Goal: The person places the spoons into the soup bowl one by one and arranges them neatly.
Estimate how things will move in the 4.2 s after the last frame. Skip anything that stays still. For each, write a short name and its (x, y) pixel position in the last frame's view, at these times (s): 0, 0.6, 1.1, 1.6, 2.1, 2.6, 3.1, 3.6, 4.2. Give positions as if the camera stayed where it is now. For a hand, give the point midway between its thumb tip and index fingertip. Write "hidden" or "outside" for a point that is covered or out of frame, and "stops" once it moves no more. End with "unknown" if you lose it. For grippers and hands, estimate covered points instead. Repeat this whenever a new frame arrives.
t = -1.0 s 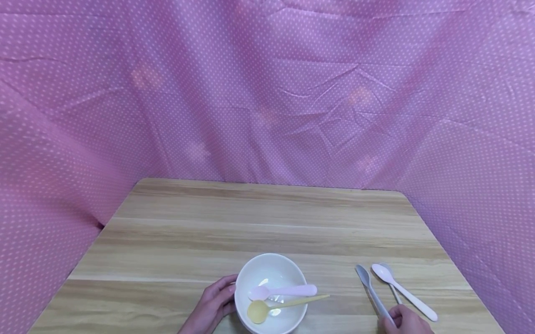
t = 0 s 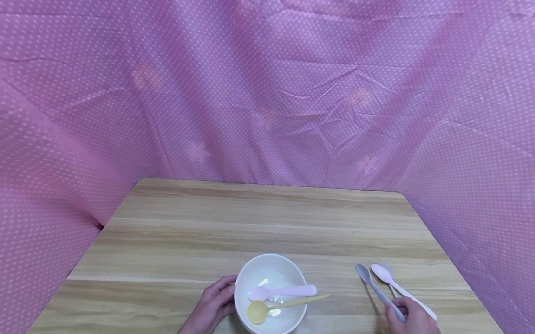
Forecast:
blue-gray plastic spoon: (379, 292) (382, 290) (383, 290) (381, 290) (379, 288) (373, 286) (366, 282) (359, 279) (349, 278)
right hand: (385, 303) (389, 295) (391, 292) (391, 289) (389, 287) (384, 284) (376, 281) (369, 277) (359, 275)

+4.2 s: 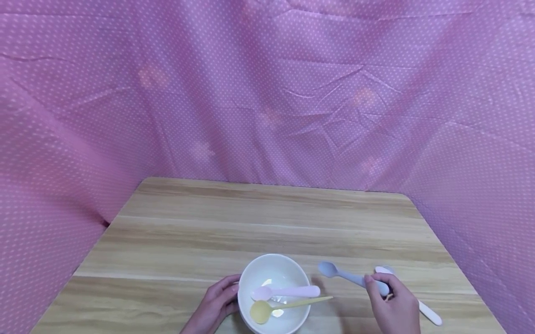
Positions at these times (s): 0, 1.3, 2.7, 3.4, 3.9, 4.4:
blue-gray plastic spoon: (354, 278) (337, 277) (308, 288) (294, 293) (289, 296) (285, 303)
right hand: (363, 276) (347, 274) (319, 284) (304, 290) (298, 292) (295, 300)

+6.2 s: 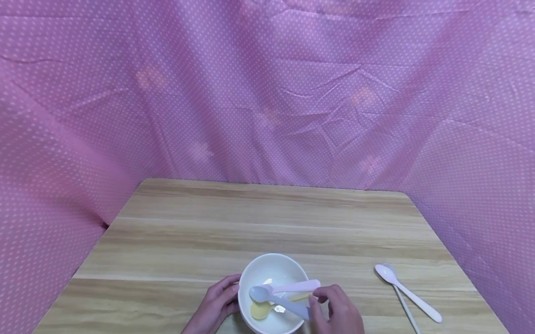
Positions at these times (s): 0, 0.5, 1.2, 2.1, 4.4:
right hand: (308, 297) (338, 293) (369, 291) (401, 290) unknown

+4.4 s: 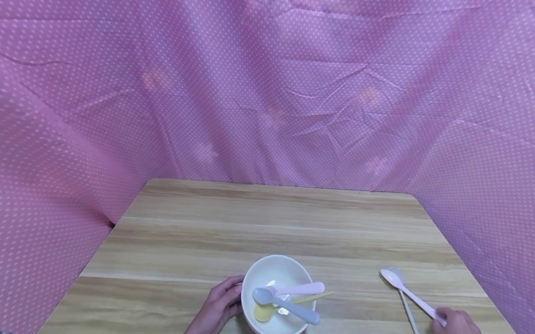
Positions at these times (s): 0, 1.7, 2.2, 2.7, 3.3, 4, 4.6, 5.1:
pink plastic spoon: hidden hidden (411, 288) (409, 285) (402, 283) (391, 279) (384, 279) (371, 276)

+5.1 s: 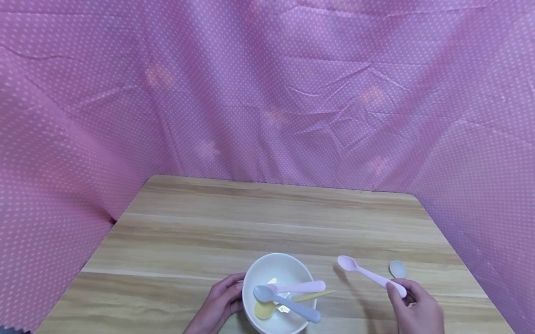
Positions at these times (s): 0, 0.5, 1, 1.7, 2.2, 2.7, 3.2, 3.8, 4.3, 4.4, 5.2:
pink plastic spoon: (372, 276) (364, 274) (359, 273) (347, 276) (342, 275) (339, 277) (339, 275) (332, 277) (317, 283) (316, 284) (297, 281)
right hand: (386, 283) (378, 281) (373, 280) (361, 281) (357, 281) (353, 283) (354, 281) (347, 282) (332, 288) (331, 288) (310, 283)

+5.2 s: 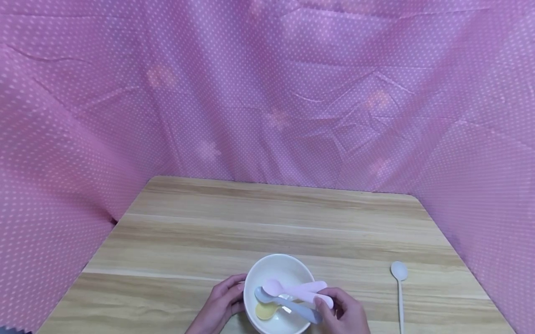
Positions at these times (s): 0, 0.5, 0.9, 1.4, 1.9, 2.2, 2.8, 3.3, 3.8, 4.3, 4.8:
pink plastic spoon: (298, 293) (311, 315) (317, 324) (313, 321) stops
left hand: (244, 280) (255, 300) (262, 311) stops
right hand: (312, 297) (327, 319) (335, 330) (336, 327) (365, 320) (389, 316) (406, 318) (417, 320) (418, 324) stops

